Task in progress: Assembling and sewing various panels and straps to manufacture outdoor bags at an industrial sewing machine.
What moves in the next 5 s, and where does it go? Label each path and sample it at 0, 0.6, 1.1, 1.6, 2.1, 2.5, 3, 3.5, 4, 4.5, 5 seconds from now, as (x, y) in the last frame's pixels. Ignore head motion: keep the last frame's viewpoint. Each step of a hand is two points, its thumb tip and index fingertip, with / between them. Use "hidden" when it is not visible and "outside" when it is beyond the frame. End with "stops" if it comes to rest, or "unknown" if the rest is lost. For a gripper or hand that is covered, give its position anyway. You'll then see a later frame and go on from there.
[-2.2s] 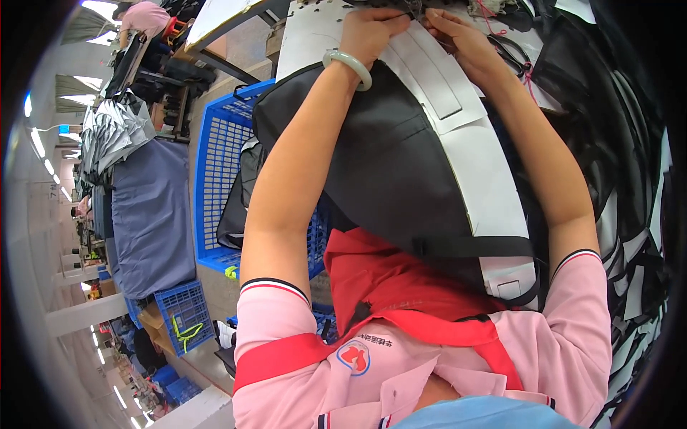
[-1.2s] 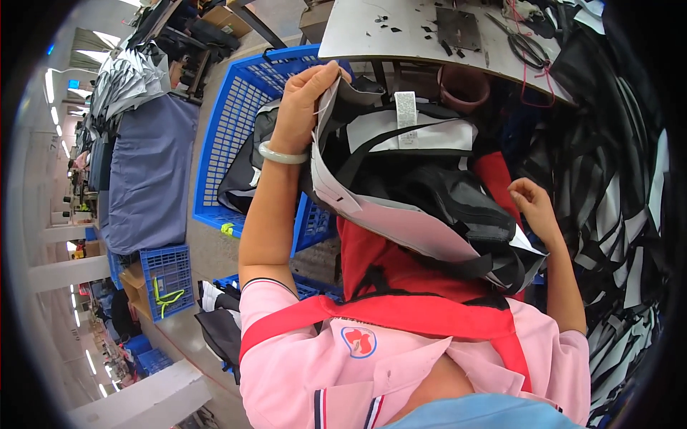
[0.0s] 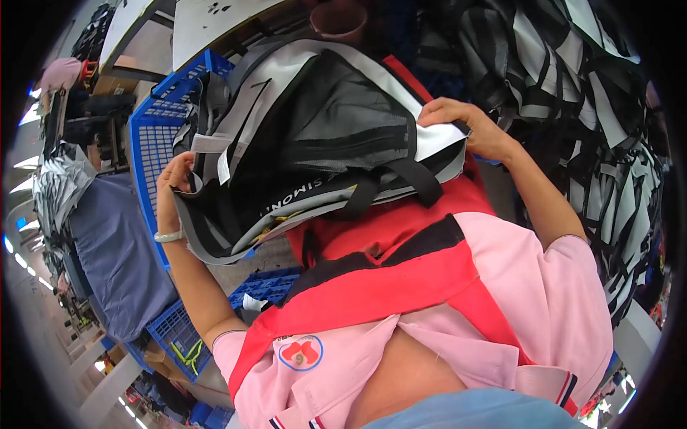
black and white bag shell: (322, 150) (312, 143) outside hidden hidden outside hidden hidden hidden hidden hidden
left hand: (180, 155)/(194, 151) (241, 151)/(222, 143) (254, 16)/(245, 5) unknown
right hand: (441, 147)/(420, 125) (431, 114)/(414, 109) unknown

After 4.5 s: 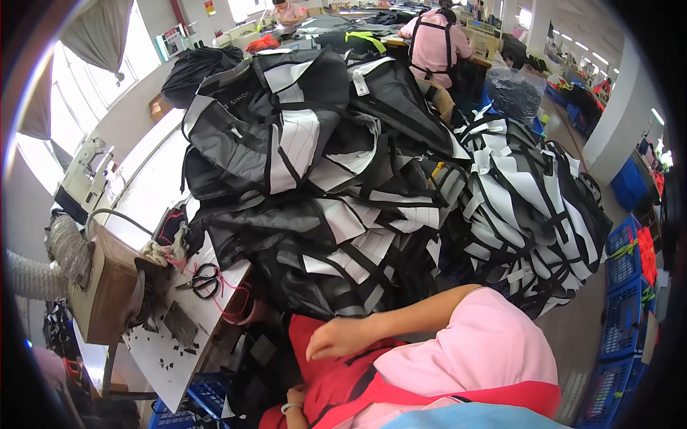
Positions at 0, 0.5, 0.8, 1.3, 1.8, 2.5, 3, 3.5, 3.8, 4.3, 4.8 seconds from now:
black and white bag shell: (263, 359) (263, 359) (263, 359) (263, 359) (263, 359) (263, 359) (263, 359) (263, 359) (263, 359) (267, 369) (273, 373)
left hand: (304, 387)/(303, 385) (298, 382)/(298, 377) (297, 379)/(297, 375) (299, 379)/(299, 374) (300, 380)/(301, 375) (300, 380)/(302, 376) (300, 380)/(301, 375) (300, 380)/(301, 376) (296, 373)/(295, 368) (255, 387)/(252, 406) (256, 393)/(262, 398)
right hand: (319, 357)/(312, 357) (314, 359)/(312, 358) (309, 350)/(306, 350) (307, 344)/(305, 345) (306, 343)/(303, 343) (306, 342)/(303, 342) (305, 342)/(302, 341) (305, 343)/(302, 342) (303, 331)/(301, 330) (303, 324)/(300, 323) (301, 323)/(298, 321)

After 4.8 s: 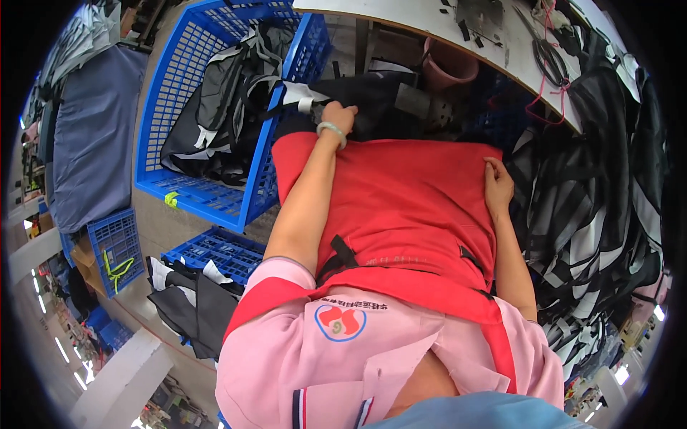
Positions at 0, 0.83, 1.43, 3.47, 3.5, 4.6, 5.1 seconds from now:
black and white bag shell: (354, 105) (261, 168) (337, 161) (344, 153) (344, 153) (370, 109) (361, 120)
left hand: (356, 108)/(347, 116) (126, 252)/(111, 220) (202, 142)/(197, 115) (525, 72)/(518, 76) (524, 65)/(518, 69) (488, 3)/(493, 2) (480, 15)/(484, 19)
right hand: (489, 163)/(487, 157) (413, 122)/(390, 99) (399, 268)/(381, 249) (537, 122)/(529, 121) (538, 118)/(530, 117) (526, 16)/(522, 7) (523, 39)/(518, 31)

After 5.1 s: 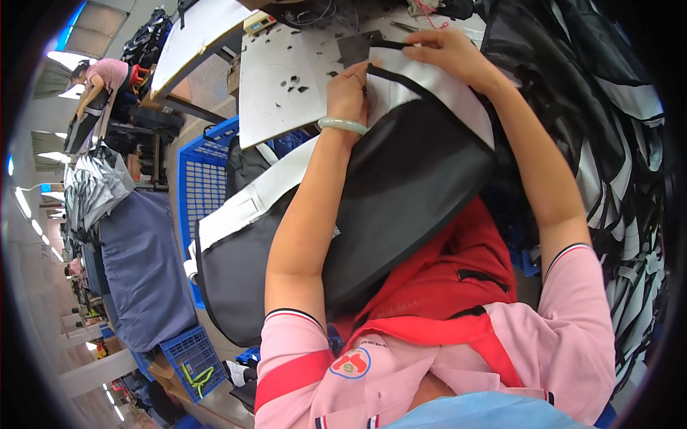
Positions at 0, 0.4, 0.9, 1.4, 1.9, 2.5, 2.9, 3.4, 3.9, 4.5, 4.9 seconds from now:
black and white bag shell: (354, 193) (347, 244) (345, 244) (347, 242) (341, 254) (326, 260) (336, 261) (341, 266) (373, 277) (394, 261) (398, 295)
left hand: (368, 63)/(376, 61) (418, 124)/(423, 128) (410, 150)/(409, 126) (412, 127)/(414, 128) (410, 155)/(412, 150) (438, 350)/(435, 344) (293, 231)/(289, 207) (216, 285)/(218, 296) (351, 325)/(340, 322) (353, 190)/(344, 196) (425, 218)/(386, 203)
right hand: (408, 55)/(407, 47) (456, 137)/(448, 124) (466, 140)/(463, 124) (435, 157)/(438, 153) (439, 177)/(442, 175) (378, 190)/(374, 191) (378, 191)/(383, 191) (416, 66)/(411, 55) (493, 150)/(495, 150) (526, 178)/(530, 170) (450, 195)/(421, 132)

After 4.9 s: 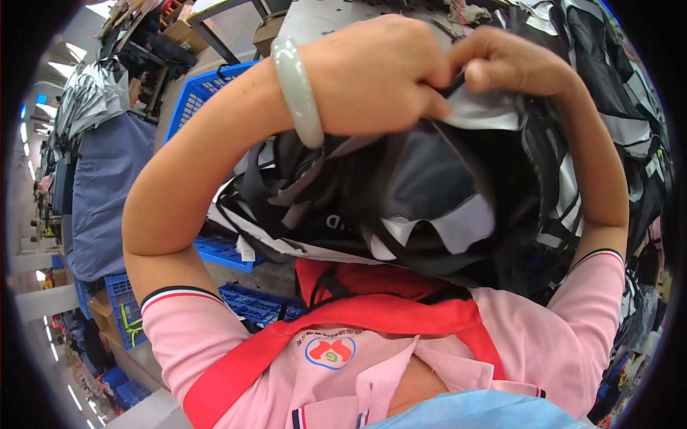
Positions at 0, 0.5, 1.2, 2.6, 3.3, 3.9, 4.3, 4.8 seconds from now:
black and white bag shell: (397, 193) (397, 158) (398, 141) (368, 151) (359, 160) (370, 198) (402, 170) (396, 162)
left hand: (439, 114)/(409, 97) (405, 51)/(399, 50) (396, 19)/(391, 18) (474, 164)/(471, 163) (241, 160)/(252, 149) (268, 205)/(289, 192) (302, 174)/(312, 168) (300, 166)/(306, 159)
right hand: (466, 81)/(440, 70) (446, 61)/(444, 59) (428, 28)/(434, 33) (483, 27)/(474, 19) (383, 232)/(368, 200) (586, 133)/(575, 116) (459, 104)/(461, 104) (317, 225)/(329, 219)

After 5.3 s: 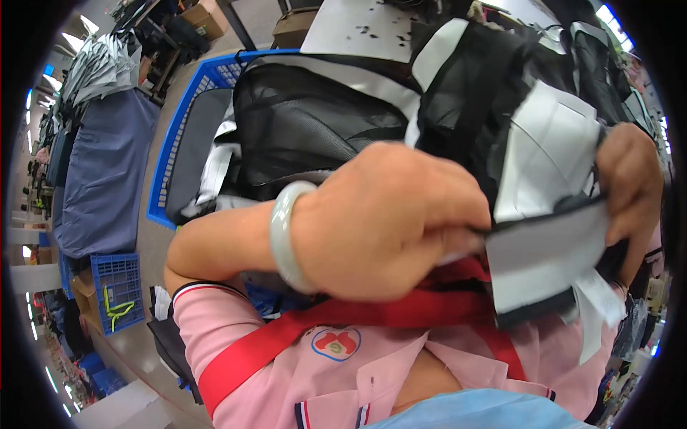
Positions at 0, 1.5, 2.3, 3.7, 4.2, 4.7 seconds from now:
black and white bag shell: (462, 139) (439, 91) (444, 95) (441, 119) (435, 161) (580, 168)
left hand: (453, 226)/(463, 212) (426, 27)/(422, 27) (417, 20)/(416, 22) (391, 41)/(395, 54) (408, 142)/(408, 122) (498, 129)/(492, 57)
right hand: (593, 219)/(599, 195) (450, 40)/(452, 47) (440, 33)/(449, 42) (456, 90)/(452, 87) (510, 176)/(525, 165) unknown

